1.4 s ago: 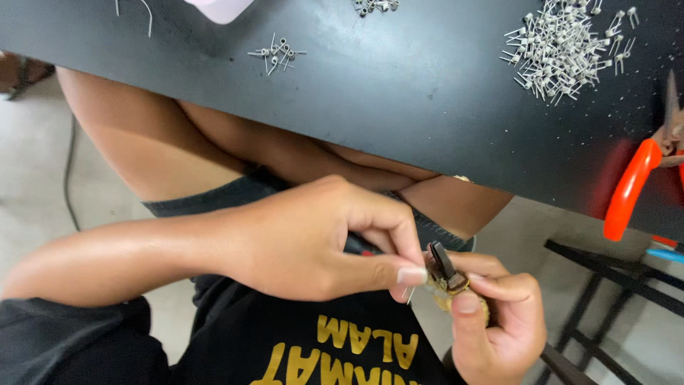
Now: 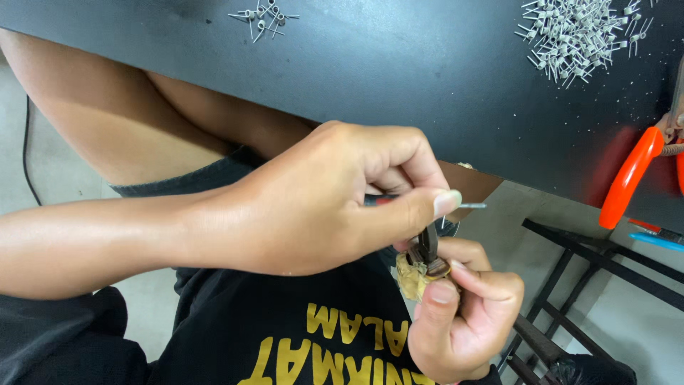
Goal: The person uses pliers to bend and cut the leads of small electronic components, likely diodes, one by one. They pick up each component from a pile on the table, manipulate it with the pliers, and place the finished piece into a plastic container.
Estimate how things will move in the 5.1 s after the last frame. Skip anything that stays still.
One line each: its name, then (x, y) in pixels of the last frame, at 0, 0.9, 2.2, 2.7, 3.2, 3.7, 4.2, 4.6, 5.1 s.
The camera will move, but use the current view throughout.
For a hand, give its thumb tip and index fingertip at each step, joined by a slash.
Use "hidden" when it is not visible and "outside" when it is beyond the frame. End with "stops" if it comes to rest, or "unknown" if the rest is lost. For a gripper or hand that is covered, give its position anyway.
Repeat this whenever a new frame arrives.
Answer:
pliers with yellowish taped handles: (425, 267) (430, 272) (459, 356) (481, 351) (468, 332) (466, 311) (446, 241) (413, 229) (413, 229)
small red-handled screwdriver: (385, 201) (383, 215) (384, 251) (392, 250) (399, 247) (403, 246) (377, 248) (411, 202) (471, 159)
orange-handled snips: (665, 139) (665, 139) (665, 139) (665, 139) (665, 139) (665, 139) (665, 139) (665, 139) (683, 130)
small two-legged wire spring component: (444, 218) hidden (415, 296) hidden hidden hidden (443, 283) (496, 222) (563, 177)
left hand: (450, 203)/(432, 215) (448, 218)/(430, 229) (388, 331)/(408, 280) (424, 304)/(433, 306) (430, 290)/(448, 298) (432, 301)/(455, 289) (427, 286)/(454, 267) (491, 229)/(499, 209) (559, 178)/(555, 168)
right hand: (440, 289)/(461, 274) (473, 278)/(467, 264) (421, 317)/(490, 369) (448, 349)/(498, 347) (422, 310)/(470, 314) (424, 298)/(468, 292) (419, 235)/(439, 216) (434, 223)/(444, 198) (651, 151)/outside

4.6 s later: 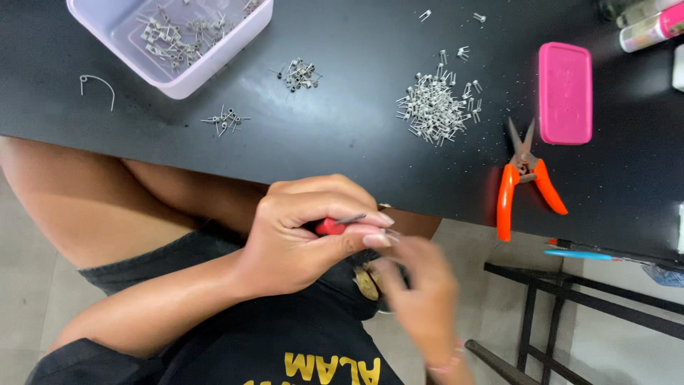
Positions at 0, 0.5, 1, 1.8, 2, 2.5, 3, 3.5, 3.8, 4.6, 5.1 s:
small red-handled screwdriver: (331, 226) (363, 193) (408, 169) (403, 168) (403, 169) (353, 168) (322, 170) (293, 260) (317, 270) (319, 263) (320, 263)
orange-handled snips: (525, 169) (526, 168) (442, 215) (434, 221) (435, 221) (517, 208) (525, 165) stops
small two-legged wire spring component: (391, 233) (423, 198) (465, 170) (460, 172) (460, 173) (397, 183) (362, 171) (332, 161) (332, 161) (332, 161) (366, 176)
left hand: (384, 235)/(387, 222) (413, 197)/(413, 192) (456, 157)/(445, 182) (450, 158)/(439, 185) (450, 161)/(439, 182) (391, 176)/(394, 175) (317, 159)/(323, 167) (319, 278)/(331, 270) (334, 285)/(344, 281) (336, 275)/(343, 275) (336, 279)/(342, 274)
right hand: (378, 262)/(381, 239) (508, 183)/(548, 156) (448, 251)/(480, 203) (436, 254)/(460, 215) (439, 254)/(462, 213) (513, 219)/(562, 184) (476, 174)/(492, 148) (358, 185)/(343, 176) (355, 184)/(338, 174) (338, 170)/(334, 148) (373, 176)/(374, 163)

